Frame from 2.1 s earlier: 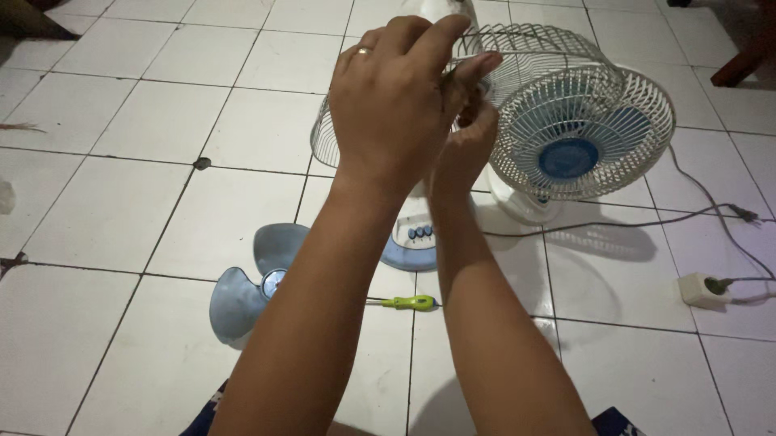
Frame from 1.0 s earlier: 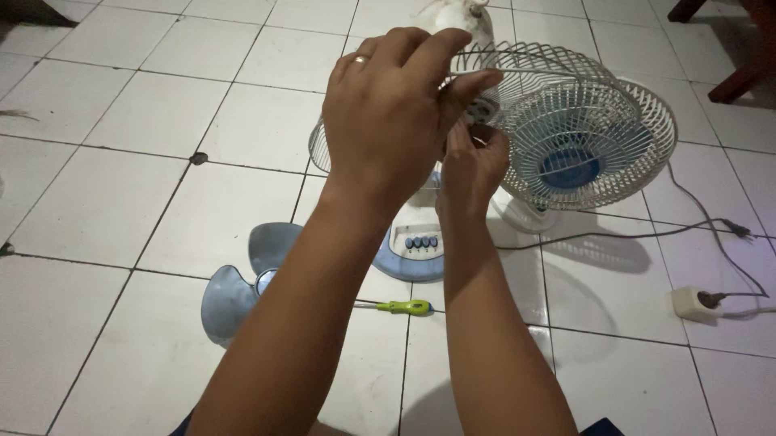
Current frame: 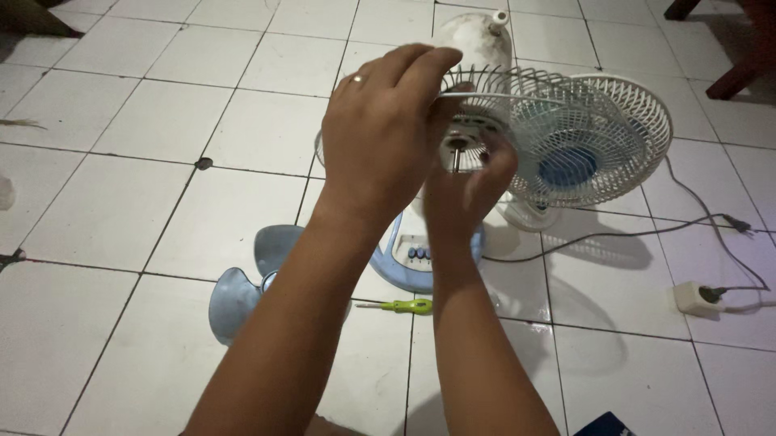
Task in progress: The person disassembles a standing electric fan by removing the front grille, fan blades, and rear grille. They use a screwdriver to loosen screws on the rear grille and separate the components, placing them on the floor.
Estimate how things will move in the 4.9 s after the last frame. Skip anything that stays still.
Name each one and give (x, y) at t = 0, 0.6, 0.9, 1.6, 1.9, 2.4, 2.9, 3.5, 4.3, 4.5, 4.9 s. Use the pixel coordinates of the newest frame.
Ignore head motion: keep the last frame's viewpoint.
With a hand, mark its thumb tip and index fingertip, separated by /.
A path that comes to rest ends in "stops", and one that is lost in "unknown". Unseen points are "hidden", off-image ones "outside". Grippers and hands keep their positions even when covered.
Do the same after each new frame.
large wire rear fan grille: (473, 136) (470, 131) (477, 133) (466, 136) (460, 131) (458, 127) (457, 129) (456, 132) (424, 179) (406, 209) (274, 249)
white plastic grille lock nut: (462, 142) (463, 135) (471, 139) (462, 142) (456, 141) (453, 136) (453, 137) (451, 147) (434, 271) (431, 291) (343, 297)
left hand: (461, 97)/(452, 54) (445, 96)/(438, 61) (447, 102)/(439, 60) (431, 78)/(438, 57) (418, 66)/(433, 42) (406, 71)/(425, 38) (406, 74)/(421, 43) (404, 74)/(419, 45) (358, 138)/(369, 111) (317, 166)/(326, 139) (147, 218)/(141, 219)
right hand: (448, 133)/(491, 132) (471, 133)/(477, 136) (450, 135)/(483, 135) (448, 138)/(477, 139) (440, 143)/(483, 132) (475, 142)/(492, 139) (489, 151)/(508, 140) (478, 156)/(505, 137) (449, 242)/(446, 245) (440, 260)/(443, 249) (358, 293)/(360, 285)

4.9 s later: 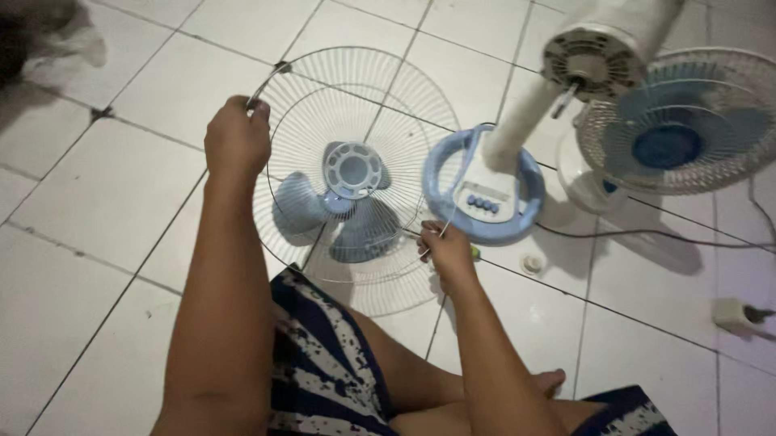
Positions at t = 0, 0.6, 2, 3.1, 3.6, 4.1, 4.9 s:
large wire rear fan grille: (353, 170) (229, 206) (202, 225) stops
white plastic grille lock nut: (418, 227) (308, 204) (232, 224) (266, 209) stops
white standing fan with blue ring base: (518, 127) (518, 127) (518, 127) (508, 136) (483, 131) stops
dark power plug with cord: (757, 314) (757, 314) (757, 314) (757, 314) (757, 314) (757, 314) outside
left hand: (262, 102)/(253, 103) (113, 261)/(127, 255) (234, 222)/(221, 223) (466, 232)/(465, 163) (453, 233)/(446, 162) (587, 250)/(590, 194) (740, 317)/(743, 286)
right hand: (422, 231)/(422, 225) (311, 178)/(311, 177) (324, 210)/(327, 207) (518, 208)/(536, 204) (503, 202)/(520, 194) (650, 234)/(671, 232) outside

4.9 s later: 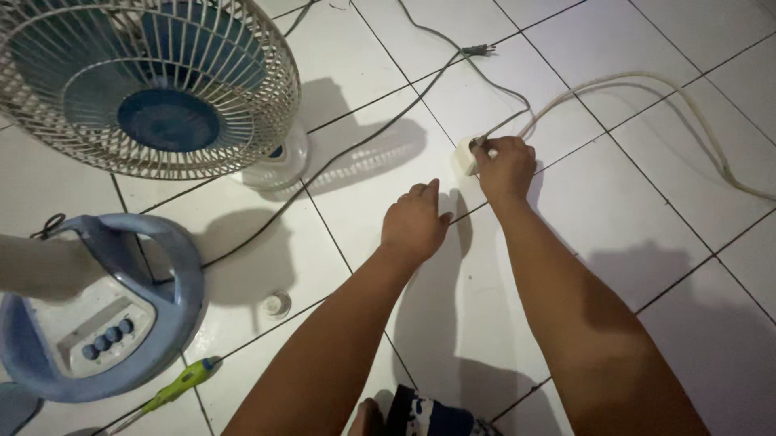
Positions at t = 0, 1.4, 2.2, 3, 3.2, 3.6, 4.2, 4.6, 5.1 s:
small white blade cap: (276, 304) (276, 304) (246, 313) (25, 435) outside outside outside outside outside
dark power plug with cord: (479, 144) (500, 165) stops
left hand: (447, 219)/(431, 181) (380, 291)/(368, 241) (161, 396)/(168, 383) outside outside outside outside outside outside
right hand: (475, 151)/(487, 149) (496, 167)/(498, 170) (234, 335)/(234, 311) outside outside outside outside outside (83, 400)/(90, 366)

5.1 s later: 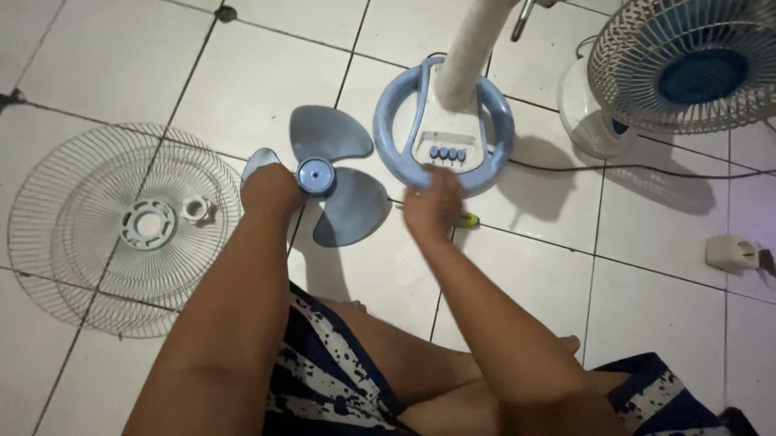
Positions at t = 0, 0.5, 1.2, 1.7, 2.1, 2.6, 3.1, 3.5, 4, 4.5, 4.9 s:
small white blade cap: (290, 195) (307, 210) stops
white standing fan with blue ring base: (464, 73) (474, 68) (472, 55) (458, 63) stops
small white and blue desk fan: (679, 73) (679, 73) (679, 73) (713, 68) (749, 67) (689, 146) (711, 196) (744, 232) stops
white desk fan front grille with blue center: (695, 63) (695, 63) (695, 63) outside outside (773, 165) (747, 210) (739, 221) stops
green-handled screwdriver: (466, 220) (466, 220) (466, 220) (466, 220) (466, 220) (466, 220) (466, 220) (465, 228) (478, 221) (502, 264) (554, 222)
left hand: (286, 191)/(278, 186) (432, 202)/(426, 135) (469, 184)/(460, 115) (682, 80)/(653, 4) (702, 83)/outside (618, 187)/(592, 113) (548, 201)/(537, 142) (436, 174)/(434, 160) (490, 196)/(495, 200) (502, 154)/(513, 167) (553, 216)/(520, 227)
right hand: (413, 186)/(432, 170) (500, 161)/(503, 166) (565, 161)/(558, 164) (733, 135)/outside (756, 149)/outside (684, 234)/(724, 197) (571, 253)/(566, 242) (488, 250)/(483, 223) (489, 242)/(492, 226) (511, 282)/(520, 265) (579, 253)/(582, 231)

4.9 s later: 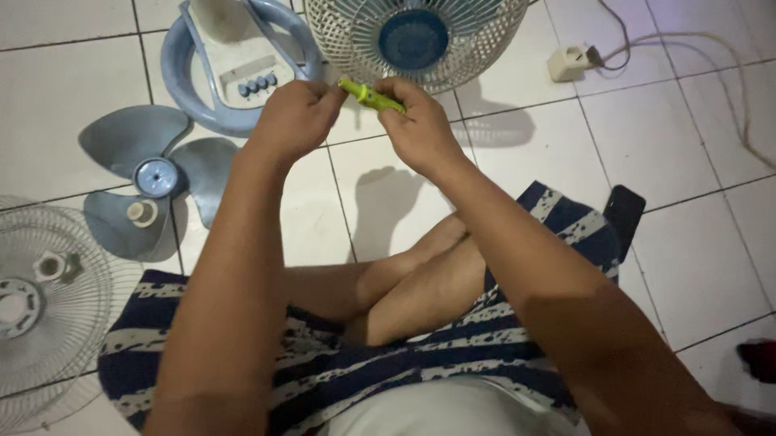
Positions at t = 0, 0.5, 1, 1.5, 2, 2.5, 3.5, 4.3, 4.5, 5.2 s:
green-handled screwdriver: (370, 97) (401, 91) (397, 95) (399, 101) (379, 110) (402, 122) outside outside outside outside
left hand: (341, 85)/(331, 113) (347, 90)/(350, 97) (347, 95)/(349, 98) (346, 102)/(349, 111) (347, 118)/(354, 114) (388, 105)/(371, 80) outside outside outside outside
right hand: (389, 111)/(384, 90) (418, 102)/(409, 82) (418, 107)/(406, 85) (419, 109)/(407, 89) (407, 118)/(388, 96) (394, 132)/(384, 107) (496, 3)/outside outside outside outside

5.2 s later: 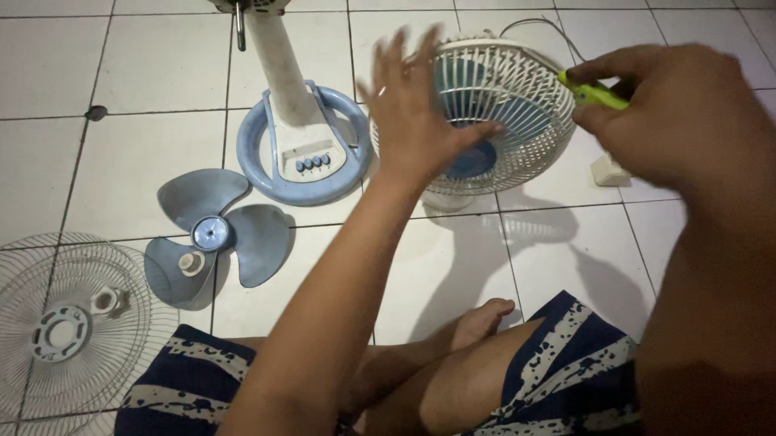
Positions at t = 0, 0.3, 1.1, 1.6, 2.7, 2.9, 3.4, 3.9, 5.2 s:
small white and blue desk fan: (474, 125) (474, 125) (476, 124) (467, 123) (478, 125) (468, 135) (465, 140) (457, 126) (439, 122)
white desk fan front grille with blue center: (474, 124) (474, 124) (476, 123) (467, 122) (478, 123) (469, 134) (462, 142) (453, 128) (428, 147)
green-handled screwdriver: (584, 91) (579, 84) (521, 94) (541, 80) (582, 34) (573, 58) (572, 81) (552, 84) (526, 129)
left hand: (496, 135)/(438, 32) (494, 129)/(418, 42) (490, 63)/(445, 40) (487, 67)/(445, 44) (502, 142)/(480, 48) (485, 154)/(469, 63) (474, 155)/(465, 61) (467, 140)/(457, 57) (481, 112)/(423, 113)
right hand: (577, 116)/(586, 81) (578, 110)/(576, 81) (525, 137)/(530, 100) (556, 108)/(558, 76) (585, 76)/(570, 59) (585, 74)/(570, 57) (566, 114)/(568, 76) (537, 121)/(555, 66) (525, 112)/(513, 121)

